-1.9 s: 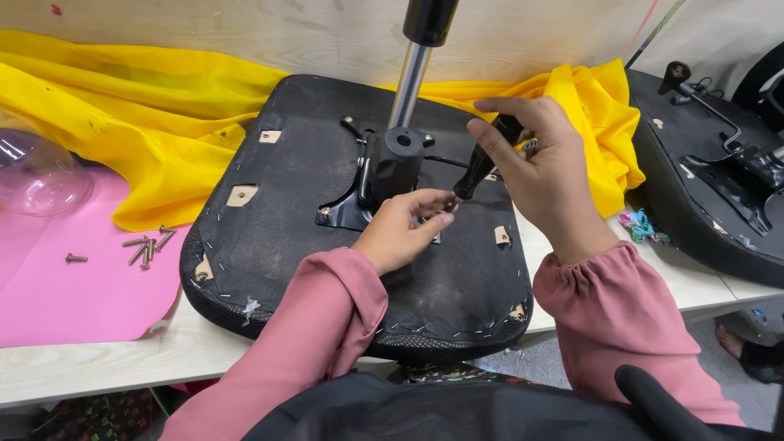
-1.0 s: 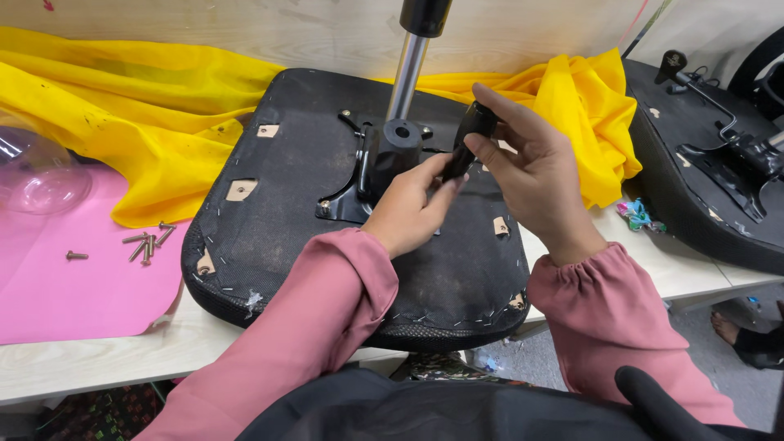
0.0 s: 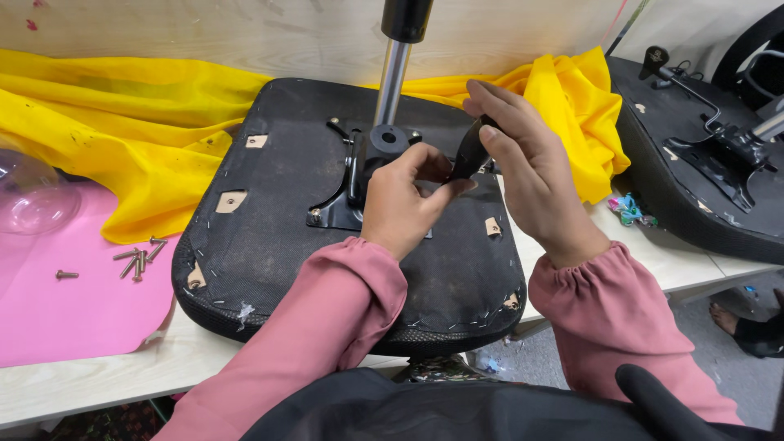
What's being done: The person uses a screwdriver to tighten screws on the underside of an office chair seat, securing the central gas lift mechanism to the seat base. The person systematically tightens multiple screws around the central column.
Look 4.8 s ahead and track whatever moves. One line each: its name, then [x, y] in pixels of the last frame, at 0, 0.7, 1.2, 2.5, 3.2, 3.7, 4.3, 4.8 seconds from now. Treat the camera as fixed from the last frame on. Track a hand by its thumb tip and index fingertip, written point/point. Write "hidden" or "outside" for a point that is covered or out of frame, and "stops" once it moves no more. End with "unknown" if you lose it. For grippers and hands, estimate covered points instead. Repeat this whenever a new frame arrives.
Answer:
black-handled screwdriver: [467, 164] [465, 167] [469, 166] [463, 167] [450, 165] [463, 163] [456, 168] [459, 168]
left hand: [472, 185]/[447, 168] [456, 198]/[455, 166] [437, 247]/[428, 211] [433, 232]/[430, 226] stops
right hand: [489, 137]/[477, 95] [479, 149]/[478, 101] [480, 139]/[480, 106] [493, 139]/[475, 103] [465, 131]/[455, 99] [479, 124]/[470, 94] [461, 133]/[457, 93] [462, 146]/[470, 104]

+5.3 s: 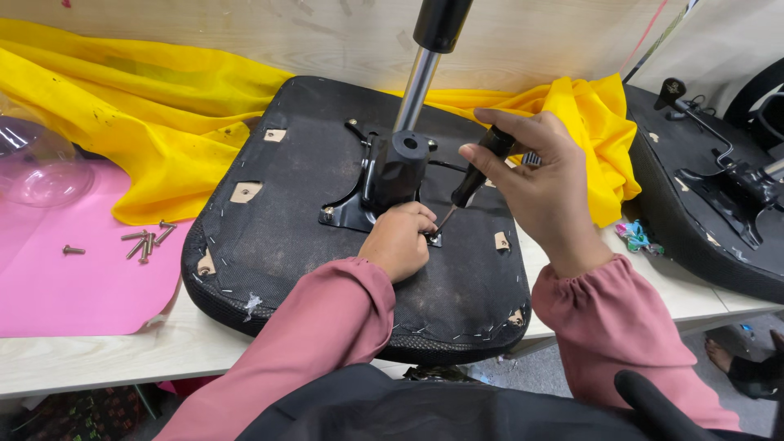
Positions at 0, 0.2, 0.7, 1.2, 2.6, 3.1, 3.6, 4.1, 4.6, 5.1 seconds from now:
black-handled screwdriver: [473, 179] [476, 175] [481, 178] [476, 178] [476, 178] [476, 176] [483, 177] [490, 176] [489, 184] [428, 164]
left hand: [416, 234]/[435, 232] [416, 234]/[435, 233] [417, 233]/[435, 231] [417, 231]/[434, 230] [417, 228]/[433, 228] [424, 234]/[434, 228] [432, 239]/[435, 231] [432, 239]/[433, 232] [434, 237]/[436, 232] [308, 206]/[311, 196]
right hand: [476, 159]/[486, 117] [491, 147]/[498, 93] [484, 139]/[498, 119] [482, 142]/[487, 110] [494, 154]/[495, 115] [498, 154]/[507, 103] [504, 155]/[512, 109] [506, 158]/[521, 116] [488, 161]/[510, 128] [457, 144]/[480, 91]

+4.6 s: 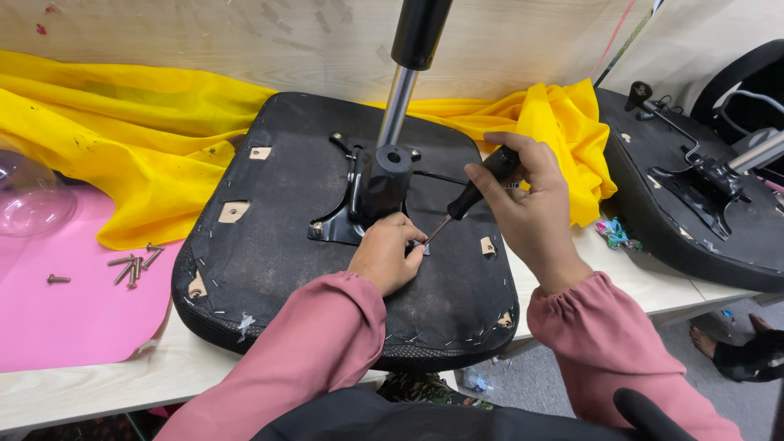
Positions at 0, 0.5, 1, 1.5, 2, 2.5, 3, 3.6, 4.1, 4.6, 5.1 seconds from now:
black-handled screwdriver: [473, 194] [413, 179] [349, 164] [325, 159] [307, 159] [307, 172] [302, 173] [318, 178] [323, 180] [324, 184] [327, 177]
left hand: [422, 245]/[425, 240] [297, 222]/[299, 212] [320, 231]/[313, 225] stops
right hand: [470, 171]/[490, 138] [440, 159]/[459, 107] [354, 143]/[365, 89] [323, 135]/[322, 76] [304, 142]/[281, 73] [310, 164]/[279, 123] [306, 159]/[271, 115] [333, 176]/[296, 144] [341, 175]/[311, 148] [343, 189]/[309, 166] [347, 165]/[315, 136]

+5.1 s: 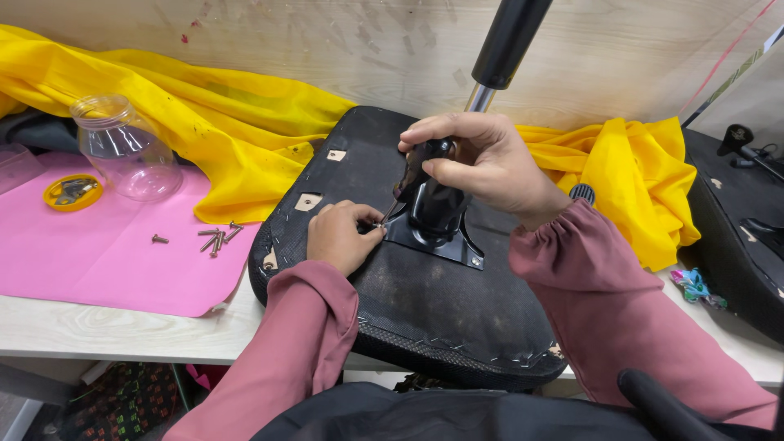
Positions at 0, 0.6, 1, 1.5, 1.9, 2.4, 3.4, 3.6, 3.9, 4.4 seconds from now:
black-handled screwdriver: [413, 176] [409, 173] [408, 171] [395, 159] [397, 155] [405, 158] stops
left hand: [384, 231]/[379, 224] [381, 233]/[379, 223] [382, 234]/[380, 222] [381, 234]/[378, 221] [370, 235]/[379, 219] [368, 234]/[382, 217] [363, 236]/[386, 215] [368, 236]/[386, 216] [393, 221]/[387, 213] [373, 221]/[389, 211]
right hand: [432, 168]/[410, 139] [425, 161]/[404, 132] [424, 156]/[402, 128] [399, 133]/[382, 83] [397, 125]/[395, 85] [402, 115]/[400, 83] [409, 112]/[404, 76] [409, 117]/[403, 80] [407, 118]/[411, 80] [407, 105]/[405, 79]

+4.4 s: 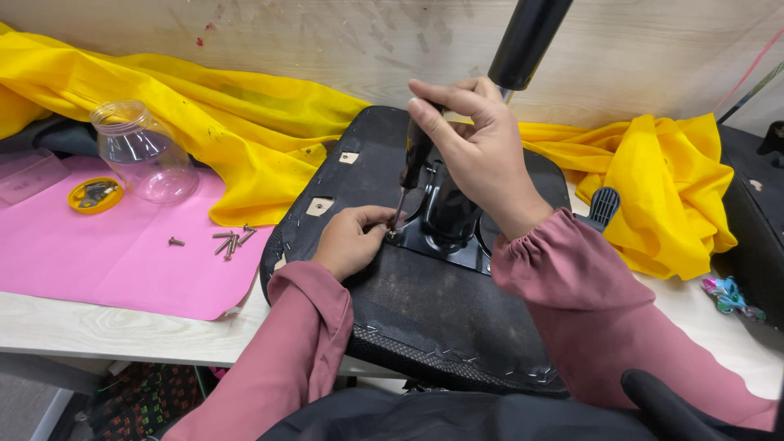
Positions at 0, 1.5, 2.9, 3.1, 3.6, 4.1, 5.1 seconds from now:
left hand: [384, 227]/[400, 216] [397, 220]/[399, 216] [409, 220]/[402, 217] [403, 219]/[399, 218] [395, 218]/[400, 220] [394, 223]/[400, 216] [369, 226]/[386, 211]
right hand: [416, 111]/[414, 84] [398, 125]/[395, 95] [392, 137]/[391, 107] [408, 128]/[400, 102] [406, 133]/[389, 109] [413, 134]/[396, 97] [427, 138]/[414, 94]

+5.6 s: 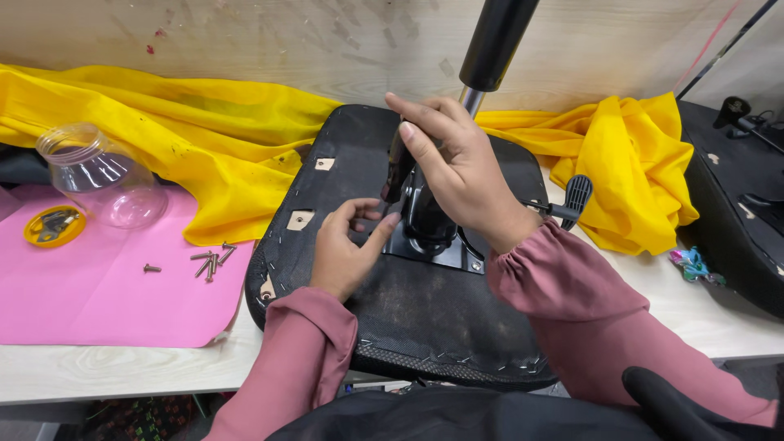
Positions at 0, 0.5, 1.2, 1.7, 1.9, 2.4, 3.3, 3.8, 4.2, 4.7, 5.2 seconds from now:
black-handled screwdriver: [397, 174] [394, 172] [400, 175] [402, 171] [404, 164] [397, 179] [380, 166] [390, 164] [395, 163] [401, 168] [405, 175]
left hand: [395, 220]/[377, 206] [409, 187]/[390, 184] [415, 191]/[393, 181] [413, 191]/[397, 175] [401, 188]/[401, 180] [403, 202]/[388, 180] [402, 183]/[379, 166] [397, 172]/[389, 167] [411, 169]/[400, 173] [397, 163]/[415, 177] [404, 186]/[400, 180]
right hand: [405, 131]/[389, 95] [398, 138]/[385, 102] [398, 155]/[395, 112] [397, 144]/[395, 109] [415, 119]/[401, 91] [383, 159]/[386, 123] [392, 137]/[374, 105] [388, 146]/[385, 110] [408, 130]/[390, 102] [407, 146]/[398, 117] [404, 148]/[405, 119]

